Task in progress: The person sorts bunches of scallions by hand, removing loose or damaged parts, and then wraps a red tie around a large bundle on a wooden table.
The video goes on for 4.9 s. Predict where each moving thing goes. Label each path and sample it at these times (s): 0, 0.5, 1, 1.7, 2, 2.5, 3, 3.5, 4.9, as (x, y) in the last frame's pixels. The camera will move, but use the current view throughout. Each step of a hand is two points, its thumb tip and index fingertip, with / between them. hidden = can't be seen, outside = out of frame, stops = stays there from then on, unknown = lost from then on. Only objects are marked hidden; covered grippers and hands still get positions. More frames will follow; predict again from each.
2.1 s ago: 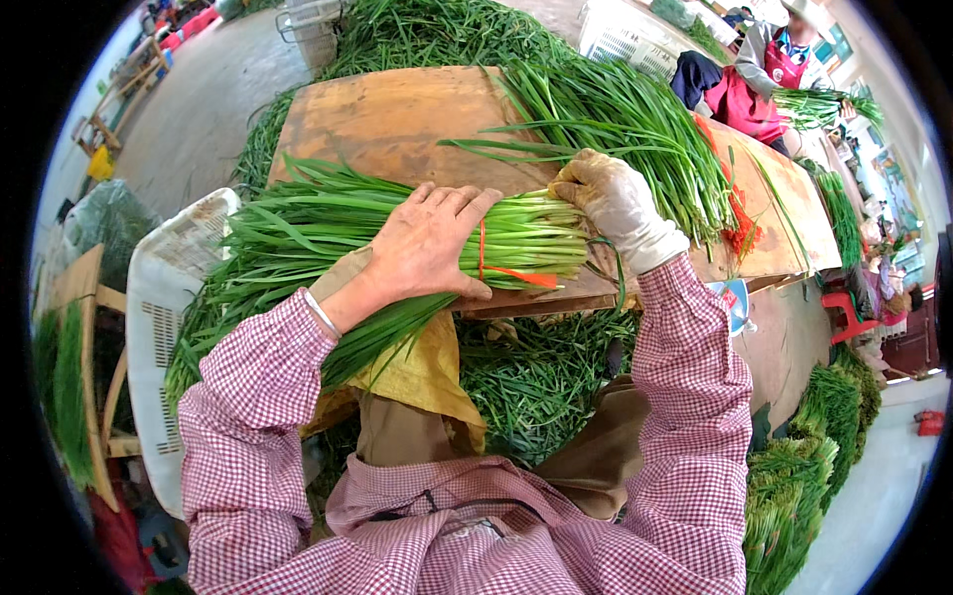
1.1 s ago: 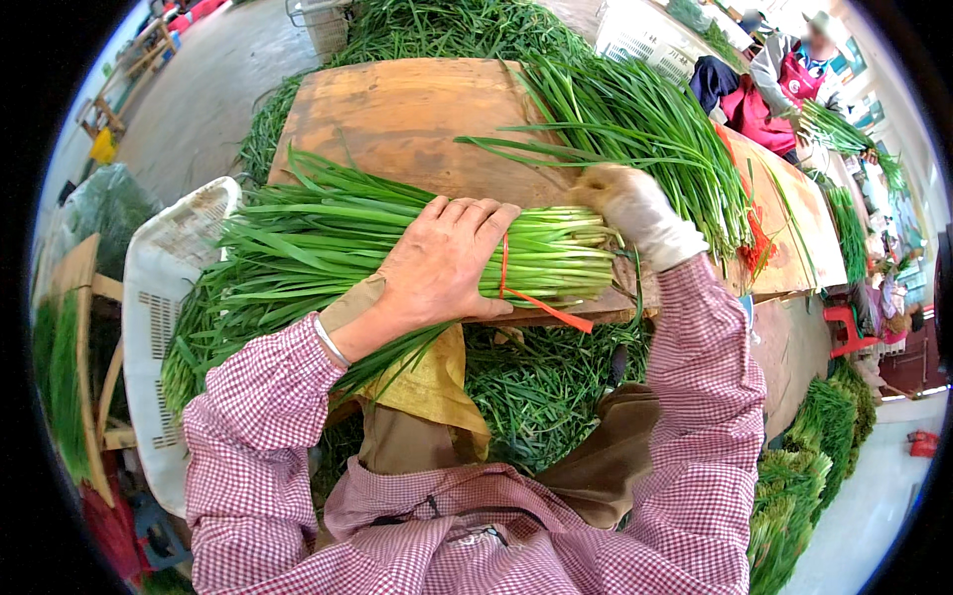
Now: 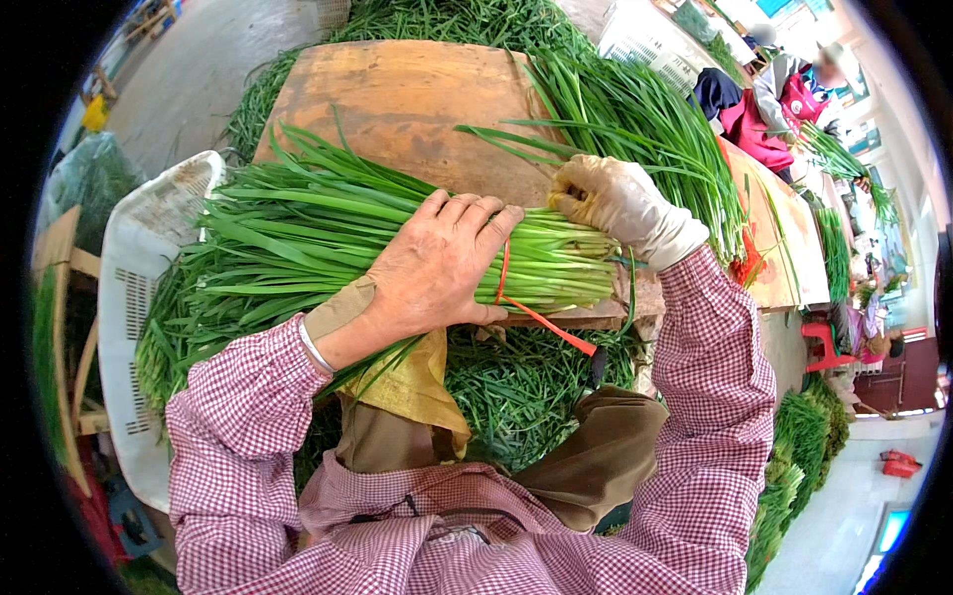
scallion bundle with red tie: (410, 253) (401, 250) (428, 289) (491, 333) (546, 363) (435, 424) (424, 443) (421, 442) (401, 439)
left hand: (495, 307)/(515, 208) (482, 305)/(518, 202) (483, 306)/(464, 81) (327, 220)/(422, 157) (490, 332)/(523, 279) (257, 395)/(243, 332) (331, 410)/(329, 397) (319, 405)/(316, 397) (261, 393)/(238, 337)
right hand: (559, 202)/(563, 188) (617, 360)/(607, 347) (546, 384)/(566, 313) (642, 423)/(641, 419) (637, 418)/(684, 277) (465, 423)/(451, 360) (448, 428)/(445, 367) (445, 430)/(445, 367) (404, 466)/(433, 390)

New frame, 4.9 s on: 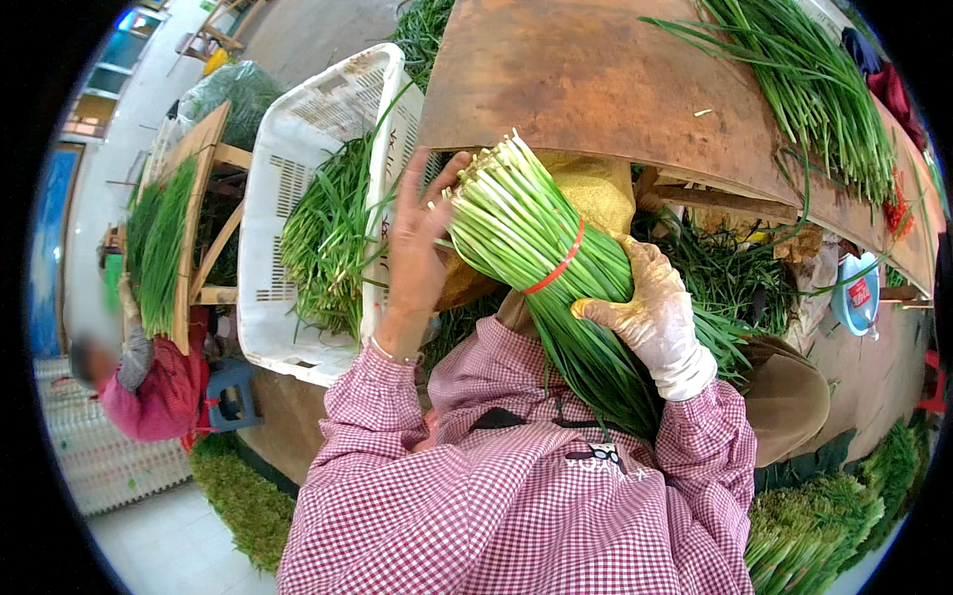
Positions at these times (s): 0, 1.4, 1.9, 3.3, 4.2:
scallion bundle with red tie: (578, 283) (558, 283) (562, 283) stops
left hand: (442, 199)/(425, 155) (478, 231)/(483, 220) (368, 182)/(364, 174) (474, 243)/(511, 245) (481, 217)/(488, 208)
right hand: (574, 313)/(620, 237) (562, 319)/(601, 242) (566, 318)/(605, 241) (569, 316)/(613, 244) (566, 314)/(613, 244)

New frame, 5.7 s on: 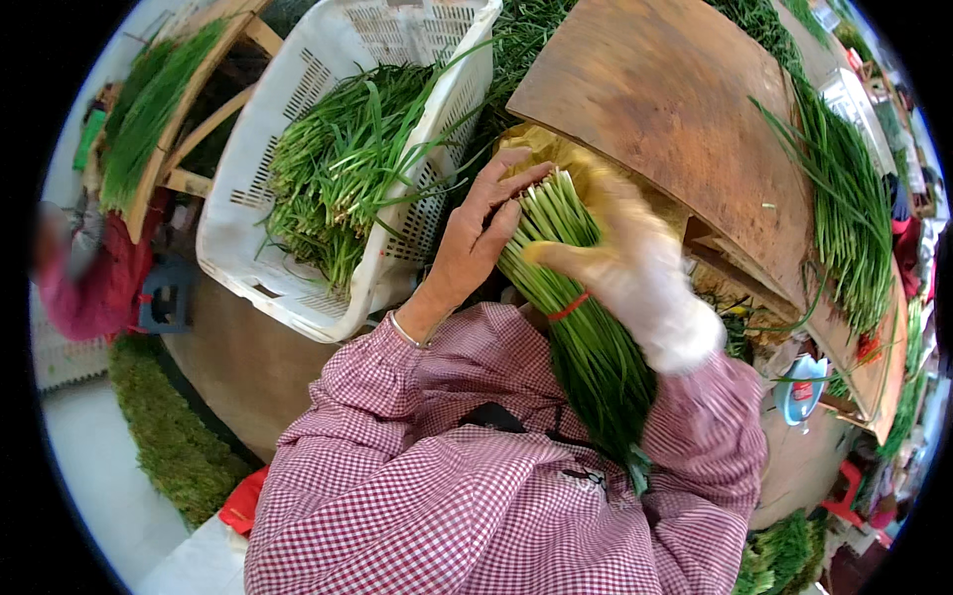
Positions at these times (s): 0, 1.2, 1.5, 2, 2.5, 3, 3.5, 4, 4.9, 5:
scallion bundle with red tie: (576, 320) (590, 324) (593, 330) (592, 325) (579, 324) (818, 273) (577, 439) (581, 442) (568, 435) (569, 434)
left hand: (515, 204)/(524, 154) (560, 223)/(587, 209) (571, 238)/(595, 227) (520, 307)/(502, 249) (515, 314)/(512, 270) (900, 267)/(864, 158) (620, 446)/(608, 400) (636, 427)/(607, 415) (617, 420)/(588, 405) (620, 419)/(589, 404)
right hand: (537, 247)/(590, 156) (592, 278)/(600, 260) (589, 296)/(605, 291) (626, 385)/(662, 315) (627, 384)/(649, 316) (750, 369)/(814, 282) (701, 516)/(711, 507) (653, 470)/(671, 460) (681, 429)/(688, 428) (766, 424)/(772, 421)

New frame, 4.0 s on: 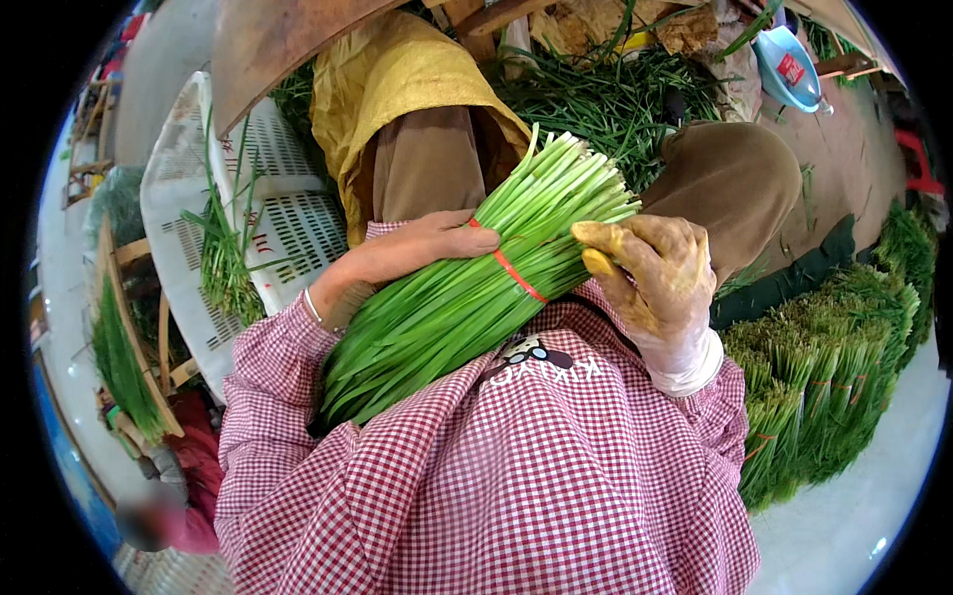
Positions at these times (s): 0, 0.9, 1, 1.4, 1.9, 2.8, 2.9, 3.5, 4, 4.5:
scallion bundle with red tie: (476, 293) (485, 293) (480, 292) (475, 292) (479, 299) (472, 272) (467, 270) (455, 262) (467, 279) (461, 283)
left hand: (498, 230)/(511, 241) (500, 239)/(500, 246) (496, 236)/(499, 245) (503, 225)/(505, 249) (511, 236)/(504, 245) (478, 213)/(498, 239) (462, 205)/(492, 226) (422, 222)/(482, 212) (484, 228)/(501, 230) (475, 211)/(499, 238)
right hand: (590, 260)/(591, 231) (608, 184)/(603, 175) (737, 100)/(740, 90) (551, 244)/(540, 210) (535, 223)/(548, 209) (582, 181)/(588, 169) (697, 98)/(699, 96) (632, 103)/(630, 95) (633, 78)/(622, 65) (498, 150)/(501, 143)

